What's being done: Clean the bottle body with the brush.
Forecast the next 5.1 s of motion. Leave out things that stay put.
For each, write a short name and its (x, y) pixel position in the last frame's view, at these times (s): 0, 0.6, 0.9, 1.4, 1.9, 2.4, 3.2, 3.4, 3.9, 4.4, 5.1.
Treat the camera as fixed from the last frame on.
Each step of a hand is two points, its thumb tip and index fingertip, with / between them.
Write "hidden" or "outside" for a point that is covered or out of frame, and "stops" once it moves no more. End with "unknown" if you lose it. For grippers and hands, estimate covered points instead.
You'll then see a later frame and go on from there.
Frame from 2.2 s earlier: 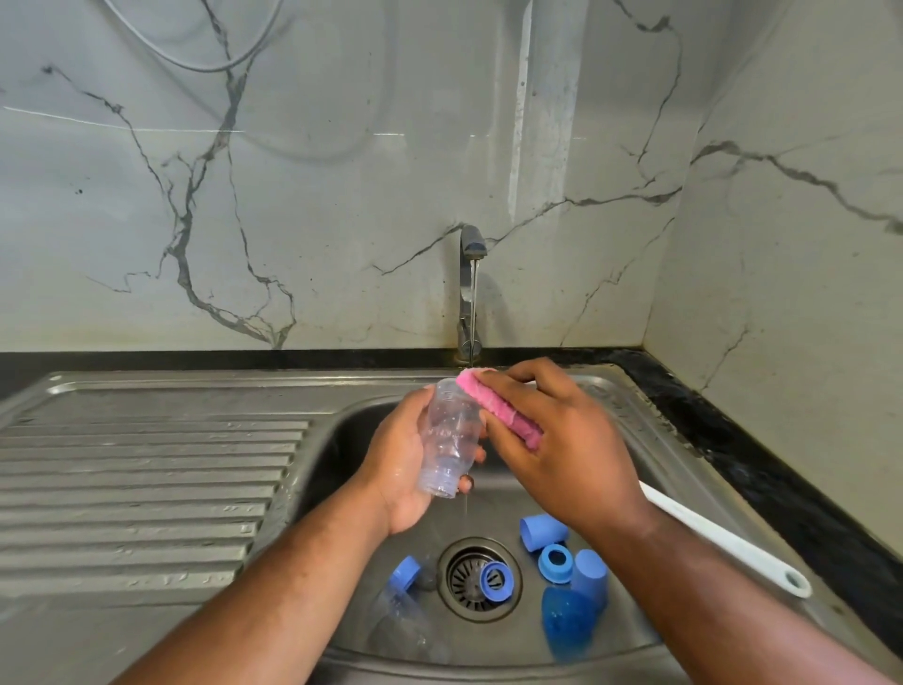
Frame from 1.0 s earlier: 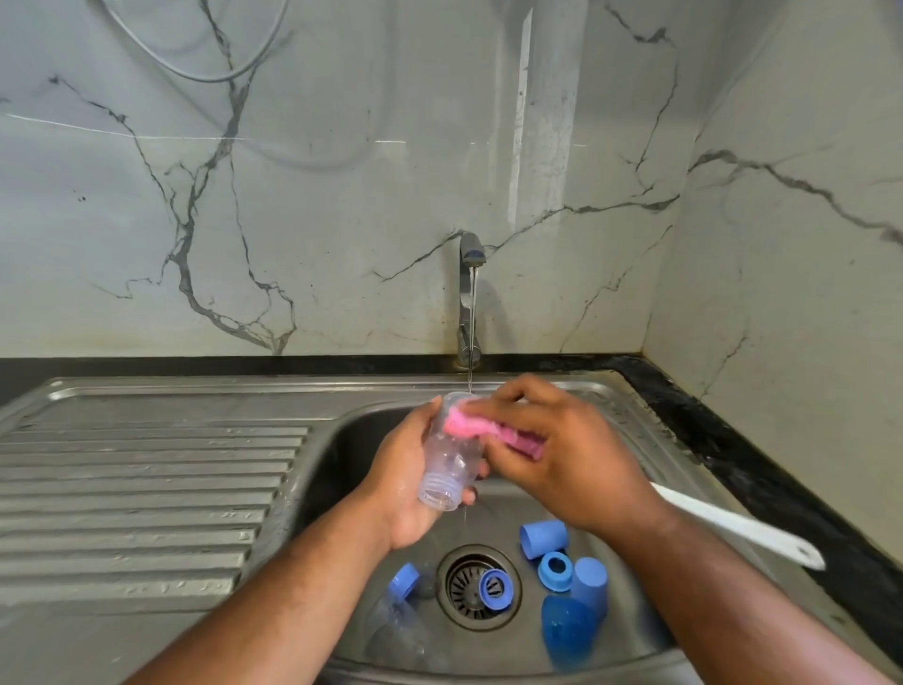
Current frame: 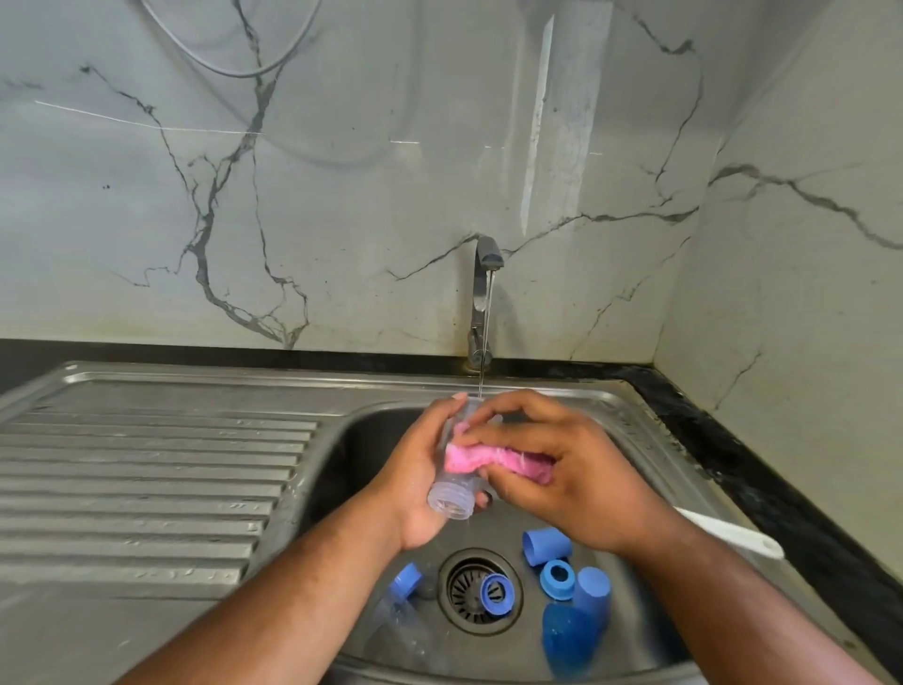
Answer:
small clear plastic baby bottle: (460, 458) (455, 448) (452, 443) (461, 448) (464, 456) (462, 453) (465, 456) (470, 457) (475, 449) (478, 447) (479, 459)
pink sponge bottle brush with white handle: (607, 493) (615, 490) (626, 493) (611, 494) (635, 499) (642, 494) (636, 489) (623, 486) (626, 489) (659, 480) (630, 495)
left hand: (472, 397)/(506, 430) (450, 402)/(495, 422) (450, 400)/(495, 421) (460, 392)/(507, 425) (470, 395)/(505, 422) (470, 393)/(504, 425) (455, 389)/(505, 428) (471, 403)/(510, 433) (445, 375)/(512, 416) (505, 490)/(504, 430) (514, 493)/(511, 436)
right hand: (482, 468)/(460, 432) (484, 461)/(465, 421) (487, 454)/(473, 411) (478, 467)/(463, 426) (499, 435)/(491, 396) (503, 433)/(490, 398) (491, 447)/(476, 409) (480, 479)/(460, 441) (491, 464)/(472, 429) (512, 444)/(501, 419) (493, 450)/(480, 427)

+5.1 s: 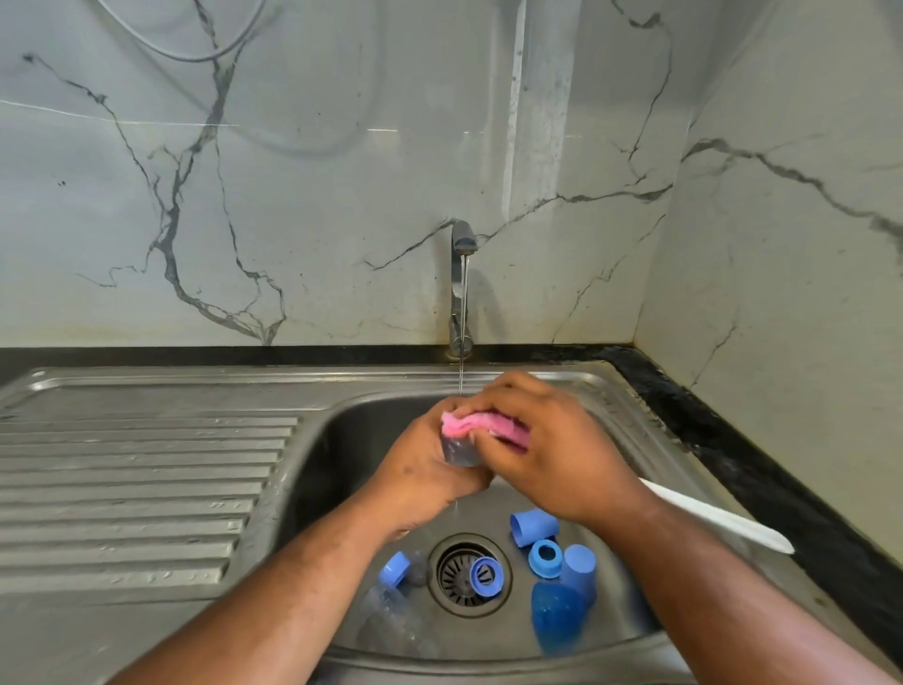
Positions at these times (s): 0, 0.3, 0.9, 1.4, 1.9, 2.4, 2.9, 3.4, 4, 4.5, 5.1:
small clear plastic baby bottle: (460, 445) (459, 455) (463, 462) (448, 442) (439, 406) (441, 449) (446, 418) (432, 446) (435, 416) (434, 465) (445, 404)
pink sponge bottle brush with white handle: (607, 472) (606, 472) (604, 464) (599, 468) (615, 464) (606, 453) (636, 452) (605, 456) (622, 462) (608, 465) (634, 467)
left hand: (495, 477)/(491, 421) (495, 480)/(493, 429) (500, 484)/(498, 428) (453, 389)/(477, 408) (429, 375)/(449, 365) (458, 386)/(465, 428) (436, 367)/(471, 408) (445, 382)/(455, 440) (425, 373)/(449, 388) (449, 404)/(450, 437) (434, 391)/(455, 374)
right hand: (471, 435)/(458, 413) (467, 442)/(458, 424) (472, 445)/(459, 427) (465, 422)/(457, 390) (476, 417)/(478, 390) (466, 443)/(458, 417) (494, 395)/(494, 377) (473, 433)/(464, 383) (476, 414)/(471, 381) (465, 454)/(448, 424) (489, 411)/(483, 379)

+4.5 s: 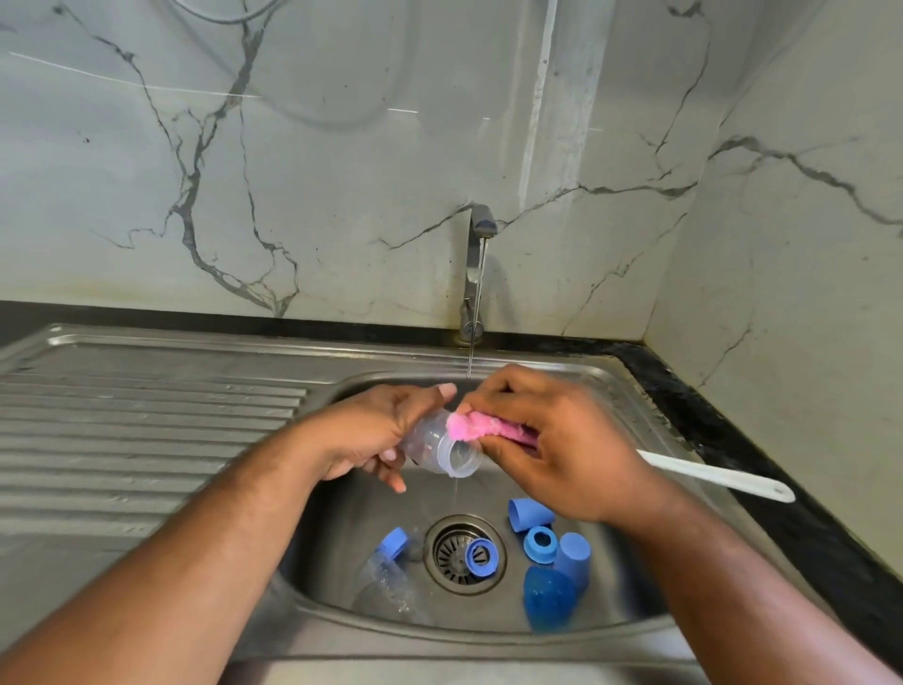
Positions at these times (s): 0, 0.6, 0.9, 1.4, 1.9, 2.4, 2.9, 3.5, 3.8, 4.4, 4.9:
small clear plastic baby bottle: (440, 442) (455, 383) (448, 409) (454, 395) (442, 430) (445, 402) (435, 385) (447, 376) (465, 360) (468, 375) (445, 379)
pink sponge bottle brush with white handle: (614, 452) (640, 457) (621, 450) (637, 454) (596, 445) (597, 430) (604, 442) (602, 453) (609, 437) (605, 446) (610, 428)
left hand: (459, 383)/(457, 416) (446, 369)/(467, 355) (450, 378)/(464, 391) (449, 347)/(466, 389) (462, 369)/(465, 410) (448, 344)/(451, 384) (422, 332)/(438, 386) (447, 334)/(454, 361) (480, 383)/(452, 327) (492, 402)/(467, 331) (447, 340)/(452, 363)
right hand: (473, 432)/(457, 403) (499, 392)/(495, 361) (491, 417)/(479, 385) (503, 392)/(492, 372) (485, 424)/(462, 389) (487, 397)/(479, 352) (493, 386)/(488, 358) (499, 403)/(491, 392) (520, 388)/(507, 371) (520, 385)/(508, 386) (520, 380)/(497, 346)

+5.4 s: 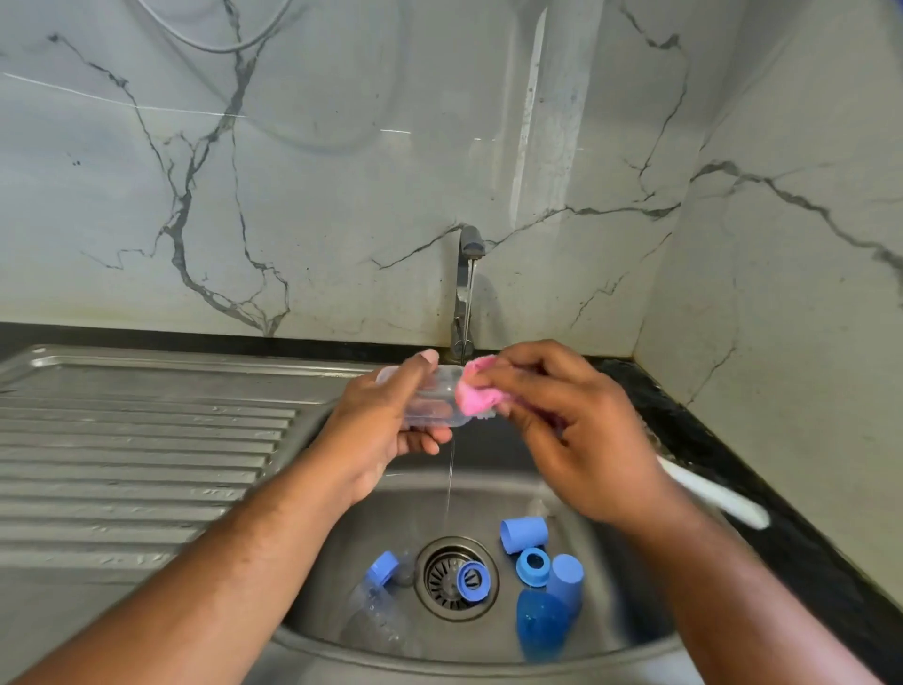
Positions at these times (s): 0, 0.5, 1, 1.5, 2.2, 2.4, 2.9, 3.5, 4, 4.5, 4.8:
small clear plastic baby bottle: (432, 395) (425, 393) (426, 419) (448, 440) (389, 410) (401, 422) (426, 412) (422, 405) (418, 415) (424, 416) (404, 431)
pink sponge bottle brush with white handle: (607, 439) (622, 446) (636, 470) (633, 502) (554, 424) (547, 426) (546, 411) (530, 418) (529, 422) (532, 434) (516, 420)
left hand: (434, 356)/(443, 383) (418, 352)/(438, 377) (430, 376)/(432, 403) (465, 407)/(444, 419) (388, 373)/(400, 400) (408, 383)/(424, 410) (421, 376)/(427, 403) (423, 383)/(432, 406) (404, 362)/(412, 384) (435, 396)/(429, 397) (404, 385)/(421, 430)
right hand: (510, 394)/(483, 365) (523, 381)/(523, 344) (516, 434)/(491, 373) (501, 485)/(478, 403) (515, 426)/(510, 421) (509, 430)/(500, 427) (514, 397)/(536, 420) (508, 411)/(515, 420) (506, 419)/(505, 417) (505, 419)/(510, 427) (498, 421)/(496, 419)

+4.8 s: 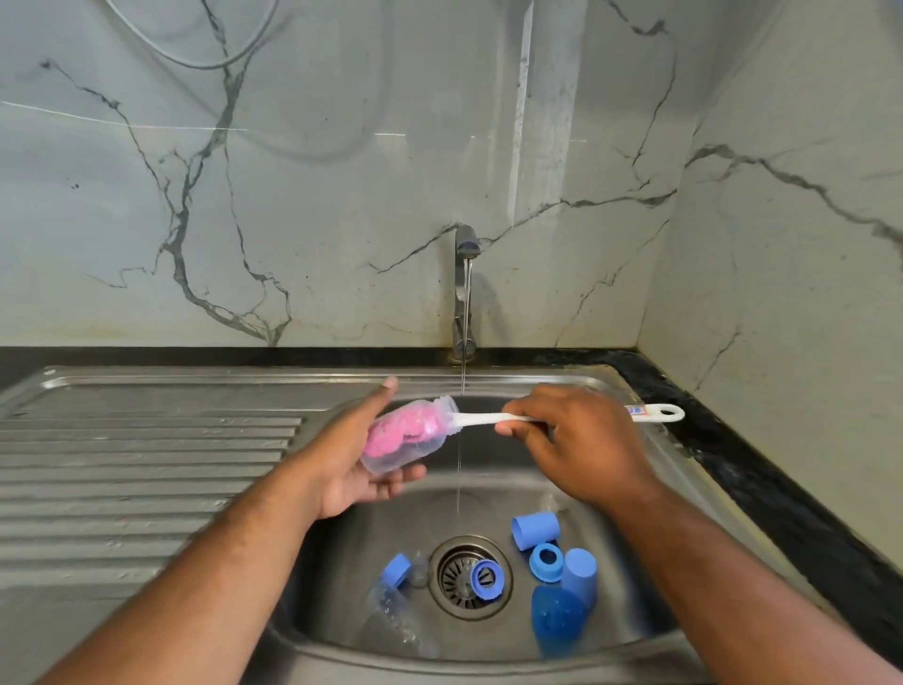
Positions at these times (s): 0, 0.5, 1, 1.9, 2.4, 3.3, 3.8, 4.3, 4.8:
small clear plastic baby bottle: (408, 434) (421, 421) (429, 436) (407, 418) (406, 430) (425, 417) (421, 410) (419, 428) (364, 421)
pink sponge bottle brush with white handle: (519, 417) (531, 424) (537, 445) (525, 429) (524, 443) (536, 430) (534, 417) (532, 423) (594, 475)
left hand: (405, 387)/(425, 431) (401, 362)/(404, 374) (450, 423)/(435, 413) (380, 381)/(391, 405) (372, 384)/(387, 406) (423, 388)/(430, 408) (395, 375)/(430, 418) (400, 374)/(407, 390) (377, 383)/(357, 401)
right hand: (501, 418)/(499, 417) (507, 421)/(510, 423) (508, 435)/(519, 455) (491, 428)/(490, 425) (494, 434)/(502, 451) (505, 415)/(517, 430) (507, 409)/(520, 421) (508, 421)/(516, 425) (560, 478)/(574, 492)

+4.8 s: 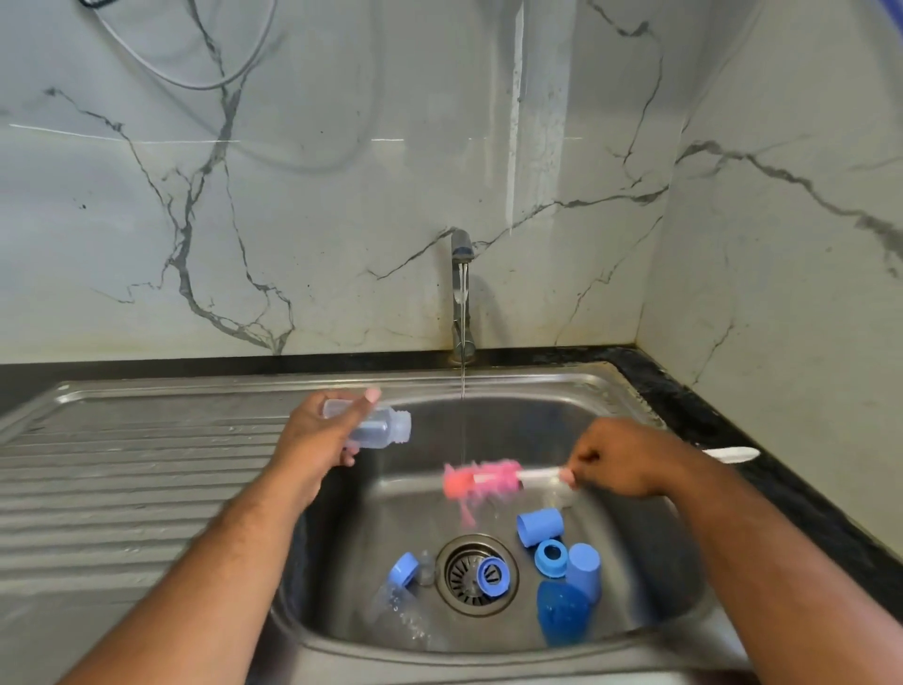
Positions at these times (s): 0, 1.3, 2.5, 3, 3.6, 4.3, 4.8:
small clear plastic baby bottle: (367, 424) (461, 412) (443, 409) (456, 411) (460, 449) (466, 449) (462, 469)
pink sponge bottle brush with white handle: (593, 470) (534, 526) stops
left hand: (378, 387)/(360, 405) (481, 436)/(418, 342) (446, 386)/(438, 411) (471, 413)/(459, 416) (481, 451)/(461, 413) (484, 458)/(470, 414) (486, 468)/(472, 429)
right hand: (560, 473)/(574, 487) (527, 530)/(533, 531) (523, 534)/(531, 535) stops

